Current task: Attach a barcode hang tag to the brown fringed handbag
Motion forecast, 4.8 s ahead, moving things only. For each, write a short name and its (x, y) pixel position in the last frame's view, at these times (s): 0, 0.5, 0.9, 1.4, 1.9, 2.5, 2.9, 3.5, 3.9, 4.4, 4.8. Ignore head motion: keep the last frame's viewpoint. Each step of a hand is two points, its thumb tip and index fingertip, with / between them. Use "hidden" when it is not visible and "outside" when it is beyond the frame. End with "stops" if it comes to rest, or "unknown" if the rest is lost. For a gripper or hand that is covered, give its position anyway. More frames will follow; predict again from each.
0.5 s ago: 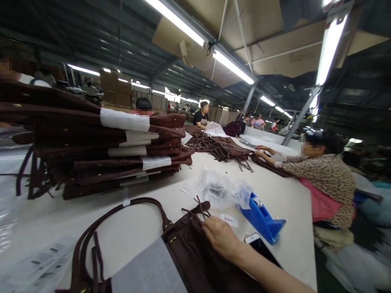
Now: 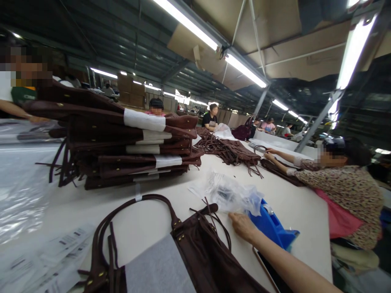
white barcode tag: (235, 216) (178, 279) outside outside (142, 282) (149, 262) (148, 265) stops
right hand: (229, 221)/(229, 220) (175, 267)/(172, 265) outside outside outside outside (103, 292)/outside outside (100, 292)/outside (99, 292)/outside outside

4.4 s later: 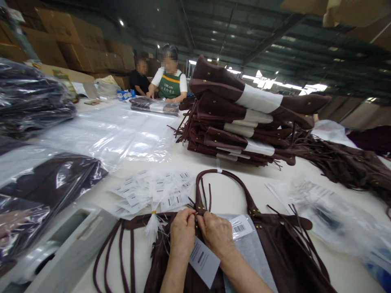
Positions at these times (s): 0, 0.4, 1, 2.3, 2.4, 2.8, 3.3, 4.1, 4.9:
white barcode tag: (241, 227) (241, 227) (241, 228) (240, 227) (240, 227) (240, 226) (242, 236) (237, 236) (237, 234)
left hand: (192, 216)/(196, 213) (192, 217)/(197, 215) (191, 214)/(196, 211) (194, 218)/(197, 215) (192, 217)/(197, 213) (192, 215)/(197, 214) (187, 212)/(191, 212) (187, 212)/(187, 205) (191, 211)/(192, 215)
right hand: (201, 216)/(204, 222) (203, 219)/(205, 226) (202, 215)/(204, 222) (202, 217)/(205, 224) (201, 217)/(205, 223) (202, 216)/(204, 222) (202, 221)/(204, 224) (195, 208)/(193, 214) (202, 215)/(197, 210)

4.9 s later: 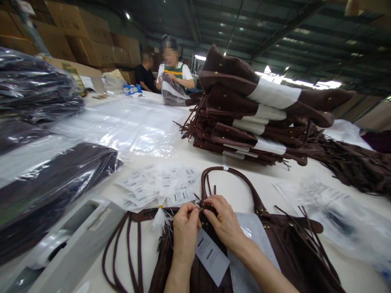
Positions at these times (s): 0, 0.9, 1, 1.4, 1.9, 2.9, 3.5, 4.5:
white barcode tag: (246, 234) (232, 217) (231, 216) (220, 230) (212, 232) (208, 225) (199, 221) (176, 225)
grey hang tag: (211, 256) (207, 262) (207, 262) (195, 263) (197, 266) (198, 276) (198, 276) (192, 260)
left hand: (198, 208)/(199, 212) (193, 217)/(197, 214) (191, 216)/(197, 216) (194, 208)/(194, 216) (201, 211)/(199, 218) (217, 245)/(222, 245) (201, 214)/(202, 227) (162, 213)/(166, 233)
right hand: (209, 212)/(204, 207) (230, 216)/(228, 213) (227, 214)/(226, 211) (217, 223)/(216, 220) (211, 222)/(213, 228) (206, 216)/(211, 221) (209, 215)/(203, 225) (200, 258)/(202, 226)

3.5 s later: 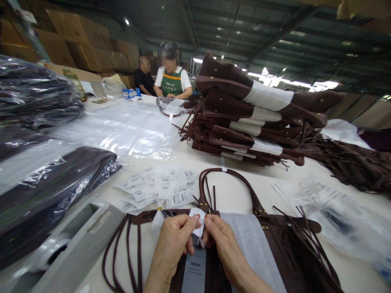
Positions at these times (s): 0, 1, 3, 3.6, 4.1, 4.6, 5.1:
brown fringed handbag: (238, 254) (238, 254) outside (291, 262) (291, 288) outside outside
white barcode tag: (197, 222) (173, 226) hidden hidden hidden hidden hidden
grey hang tag: (195, 270) (190, 261) outside hidden hidden hidden hidden
left hand: (199, 215)/(200, 228) (160, 215)/(164, 233) outside outside/(355, 288) outside/(320, 259) outside/(325, 271) outside/(336, 269)
right hand: (207, 215)/(201, 226) (198, 259)/(200, 228) outside outside outside outside outside

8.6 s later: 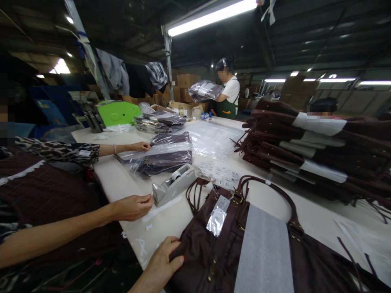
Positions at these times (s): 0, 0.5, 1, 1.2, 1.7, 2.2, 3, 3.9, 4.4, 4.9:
brown fringed handbag: (257, 248) (250, 245) (236, 236) (236, 234) (237, 232) (238, 234) (244, 237) (247, 239) (244, 240) (243, 246)
left hand: (182, 257)/(188, 253) (183, 269)/(191, 259) (165, 257)/(176, 247) (177, 248)/(187, 247) (198, 246)/(200, 238) (211, 246)/(216, 223) (216, 238)/(211, 212) (221, 222)/(215, 200) unknown

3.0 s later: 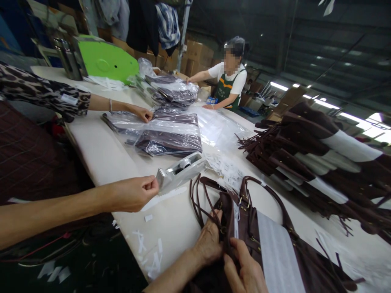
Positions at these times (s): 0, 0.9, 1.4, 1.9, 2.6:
brown fringed handbag: (269, 251) (272, 253) (271, 255) (273, 263) (274, 265)
left hand: (229, 241)/(222, 211) (236, 226)/(227, 199) unknown
right hand: (227, 252)/(225, 242) (226, 254)/(224, 243) (212, 254)/(214, 244) (214, 255)/(214, 246) (217, 256)/(216, 248)

